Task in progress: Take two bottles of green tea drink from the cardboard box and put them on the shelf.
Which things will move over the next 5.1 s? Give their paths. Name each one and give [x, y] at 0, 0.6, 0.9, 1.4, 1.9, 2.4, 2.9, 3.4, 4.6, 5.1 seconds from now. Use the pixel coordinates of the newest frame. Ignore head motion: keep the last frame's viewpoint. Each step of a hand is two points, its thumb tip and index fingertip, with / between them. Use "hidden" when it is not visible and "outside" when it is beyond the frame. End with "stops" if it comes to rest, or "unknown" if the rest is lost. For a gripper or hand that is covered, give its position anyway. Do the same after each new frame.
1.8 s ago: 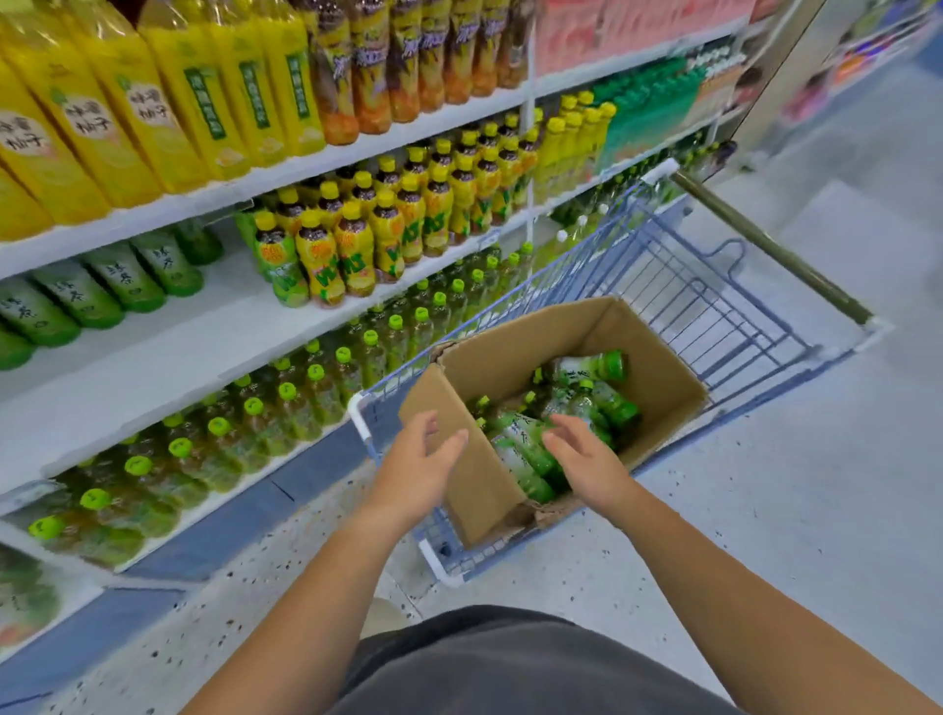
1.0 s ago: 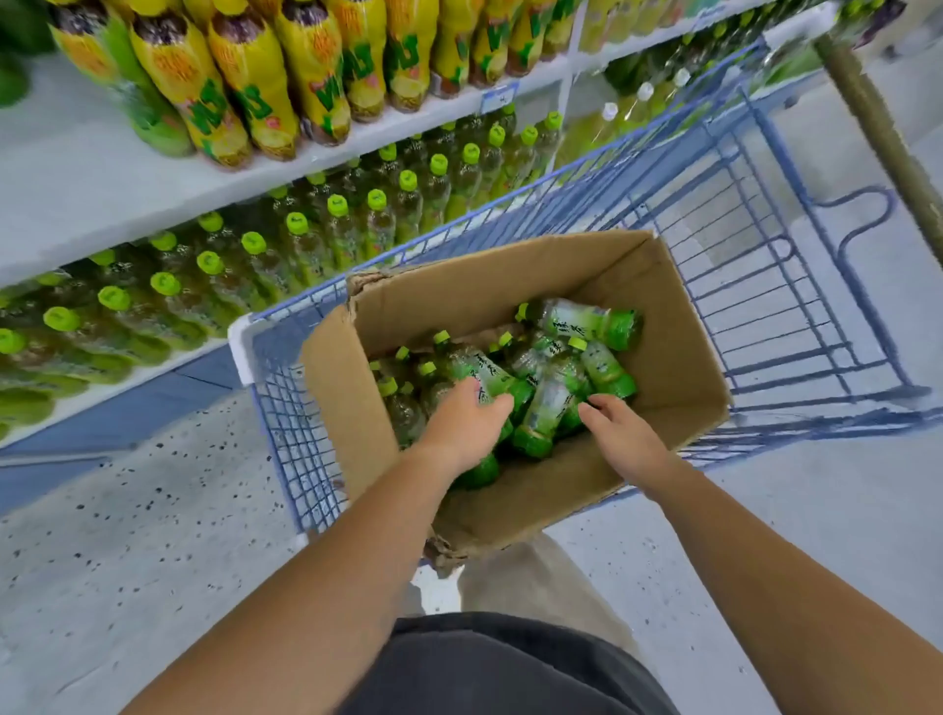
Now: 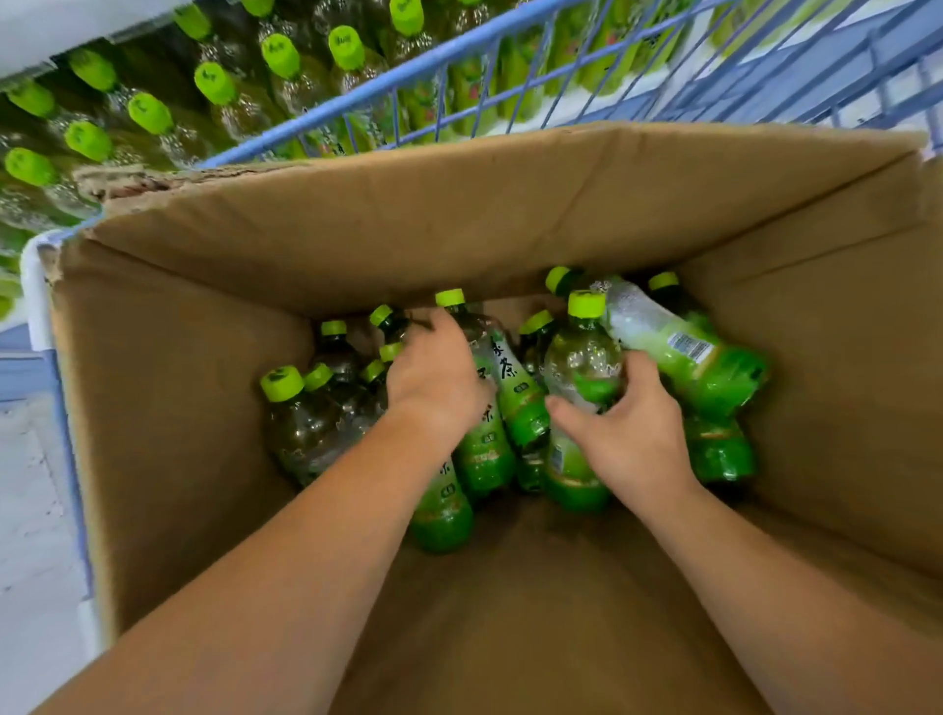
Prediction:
green tea bottle: [477, 405] [485, 401] [493, 390] [446, 490] hidden hidden hidden outside outside outside
green tea bottle: [579, 402] [564, 411] [577, 404] [567, 453] outside hidden outside outside outside outside
left hand: [492, 381]/[431, 313] [503, 412]/[475, 292] [527, 411]/[463, 286] [488, 540]/[460, 461] outside unknown
right hand: [546, 398]/[593, 366] [544, 429]/[571, 401] [559, 423]/[579, 389] [532, 456]/[554, 417] outside/[265, 687] unknown

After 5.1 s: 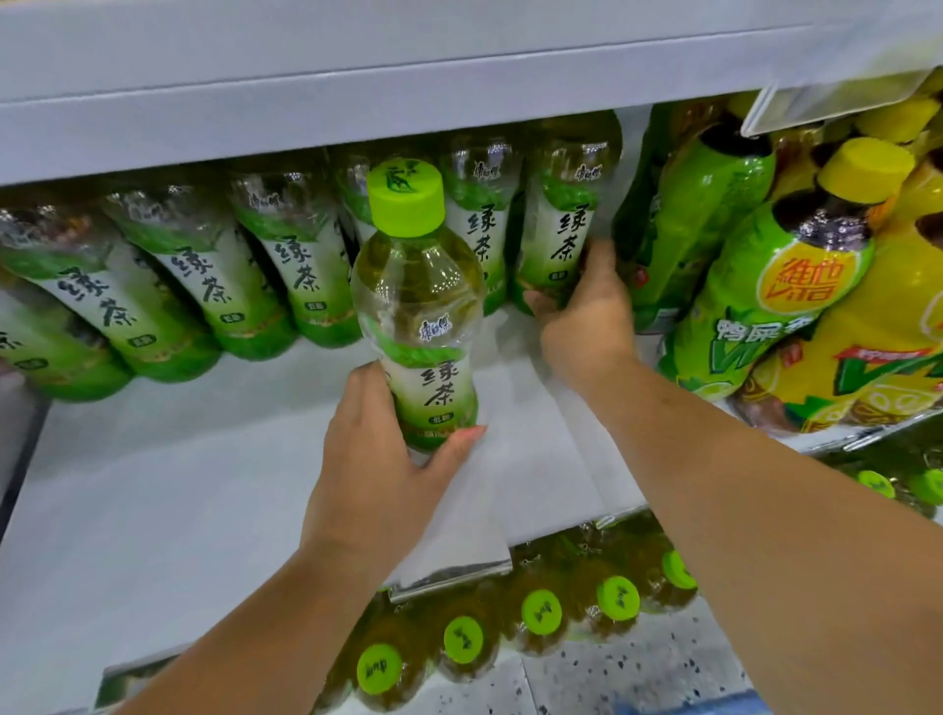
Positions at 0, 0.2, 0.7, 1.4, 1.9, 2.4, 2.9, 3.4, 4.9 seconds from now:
green tea bottle: [423, 317] [422, 315] [431, 311] [257, 385] outside outside outside outside outside
left hand: [480, 425]/[415, 377] [485, 425]/[418, 379] [486, 425]/[417, 376] [331, 490]/[266, 443] [103, 477]/[32, 452] [66, 465]/[35, 466] [56, 468]/outside outside/[2, 532] unknown
right hand: [534, 298]/[565, 255] [527, 288]/[555, 248] [518, 282]/[551, 246] [248, 480]/[251, 425] outside/[16, 417] outside/[5, 386] outside [42, 517]/[110, 462] unknown

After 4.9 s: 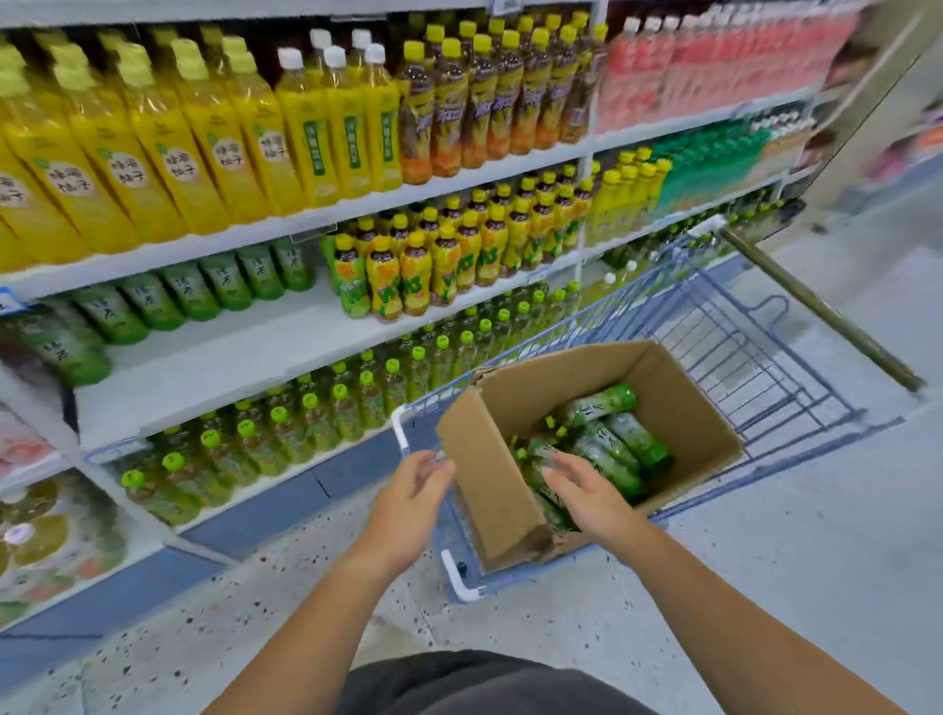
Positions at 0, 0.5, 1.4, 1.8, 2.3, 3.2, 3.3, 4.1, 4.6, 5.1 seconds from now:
green tea bottle: hidden hidden [560, 463] [564, 461] [569, 442] [528, 427] [476, 443] [175, 500] [166, 421] [110, 350]
green tea bottle: [594, 407] [594, 407] [591, 407] [594, 416] [599, 431] [573, 414] [534, 418] [266, 434] [237, 384] [176, 332]
left hand: [457, 458]/[444, 444] [589, 430]/[563, 430] [572, 478]/[543, 498] [572, 473]/[555, 483] [584, 449]/[558, 464] [528, 435]/[505, 430] [486, 443]/[460, 446] [228, 494]/[202, 501] [206, 429]/[180, 428] [151, 362]/[118, 352]
right hand: [547, 464]/[551, 455] [619, 445]/[620, 443] [600, 416]/[597, 396] [599, 431]/[596, 412] [595, 444]/[594, 443] [552, 432]/[552, 430] [518, 434]/[520, 430] [257, 457]/[267, 440] [235, 405]/[241, 393] [180, 357]/[189, 342]

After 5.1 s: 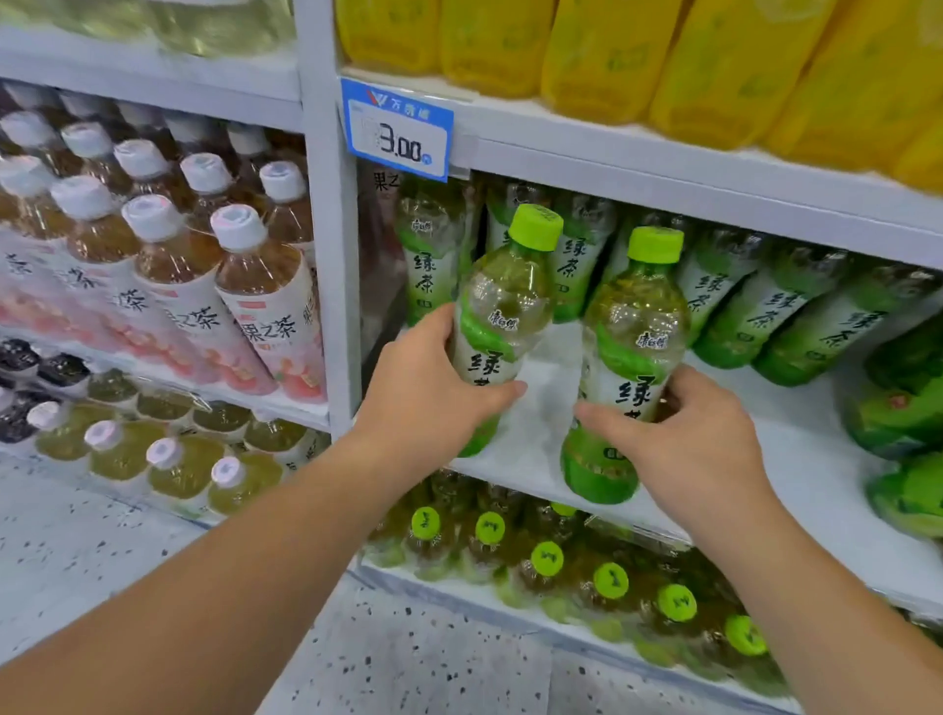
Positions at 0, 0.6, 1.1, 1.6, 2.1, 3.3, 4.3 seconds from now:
green tea bottle: [498, 327] [489, 318] [498, 272] [500, 260] [500, 257] [491, 266] [491, 266]
green tea bottle: [628, 369] [585, 347] [576, 288] [576, 279] [569, 272] [565, 286] [565, 286]
left hand: [530, 385]/[497, 332] [494, 420]/[473, 351] [484, 363]/[453, 342] [497, 334]/[467, 339] [499, 333]/[466, 331] [479, 404]/[468, 381] unknown
right hand: [577, 407]/[612, 389] [545, 418]/[586, 376] [540, 367]/[565, 334] [543, 363]/[570, 328] [541, 354]/[570, 325] [543, 424]/[577, 400] unknown

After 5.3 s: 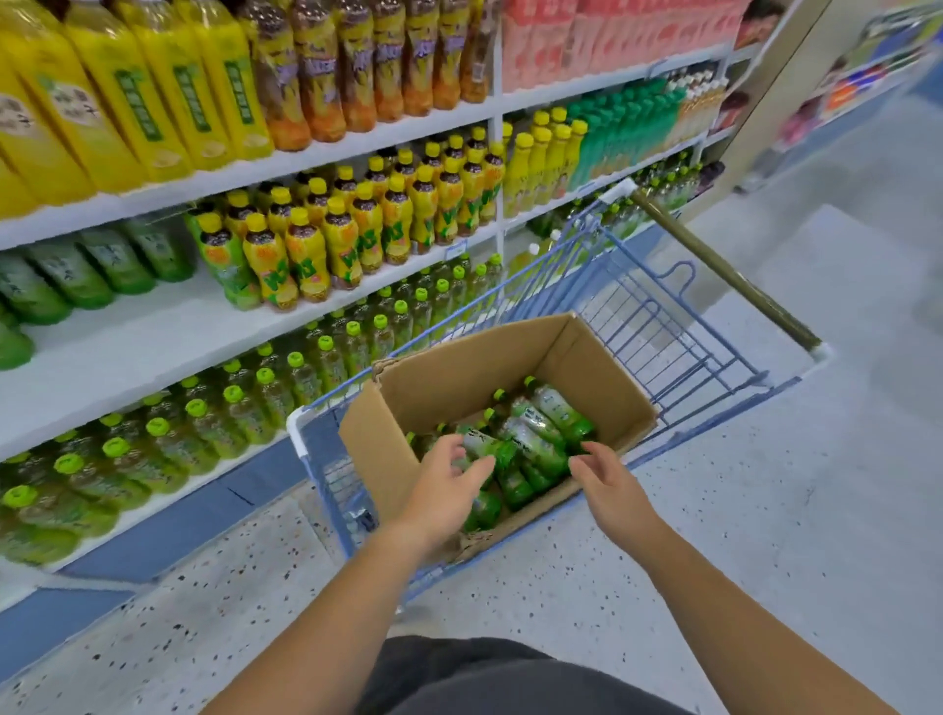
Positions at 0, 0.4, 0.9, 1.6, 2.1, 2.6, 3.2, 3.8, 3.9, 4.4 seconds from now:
green tea bottle: [530, 444] [530, 444] [530, 444] [528, 446] [551, 455] [526, 445] [470, 453] [167, 568] [87, 591] outside
green tea bottle: [558, 411] [558, 411] [558, 411] [555, 414] [573, 425] [569, 423] [536, 412] [314, 445] [258, 460] [143, 417]
left hand: [492, 448]/[467, 433] [523, 421]/[499, 420] [546, 437]/[526, 457] [553, 450]/[544, 461] [571, 458]/[564, 460] [554, 446]/[530, 456] [501, 455]/[477, 448] [203, 559]/[182, 556] [135, 578]/[110, 580] [9, 486]/outside
right hand: [574, 454]/[582, 440] [581, 414]/[587, 405] [568, 412]/[572, 408] [550, 425]/[560, 428] [567, 443]/[568, 442] [567, 447]/[567, 437] [527, 432]/[531, 415] [281, 491]/[298, 450] [231, 503]/[248, 462] [100, 443]/[125, 414]

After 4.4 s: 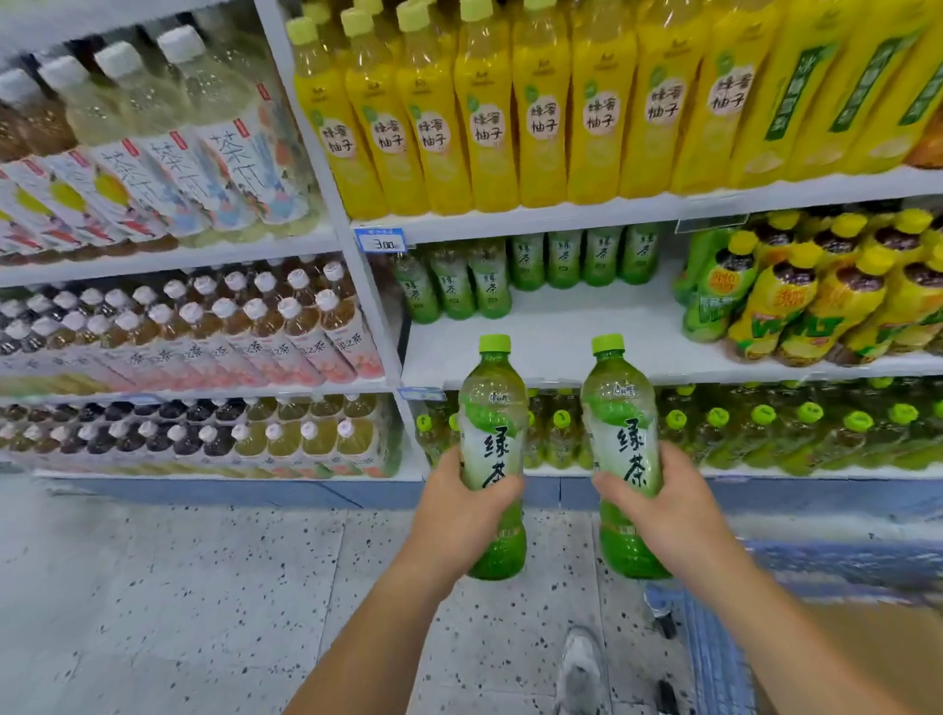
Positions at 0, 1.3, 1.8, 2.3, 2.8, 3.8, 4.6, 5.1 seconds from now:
green tea bottle: [494, 454] [525, 292] [529, 279] [529, 269] stops
green tea bottle: [626, 454] [593, 299] [592, 280] [583, 266] [578, 264] [577, 263] [565, 270] [565, 270]
left hand: [519, 472]/[506, 449] [547, 322]/[527, 298] [543, 324]/[520, 313] [536, 314]/[514, 311] [530, 311]/[521, 317] [529, 314]/[518, 308] [499, 342]/[499, 350] [527, 405]/[539, 411]
right hand: [591, 468]/[614, 442] [564, 331]/[584, 301] [572, 331]/[585, 307] [568, 315]/[580, 294] [566, 307]/[586, 284] [564, 304]/[579, 291] [563, 356]/[577, 350] [624, 456]/[649, 447]

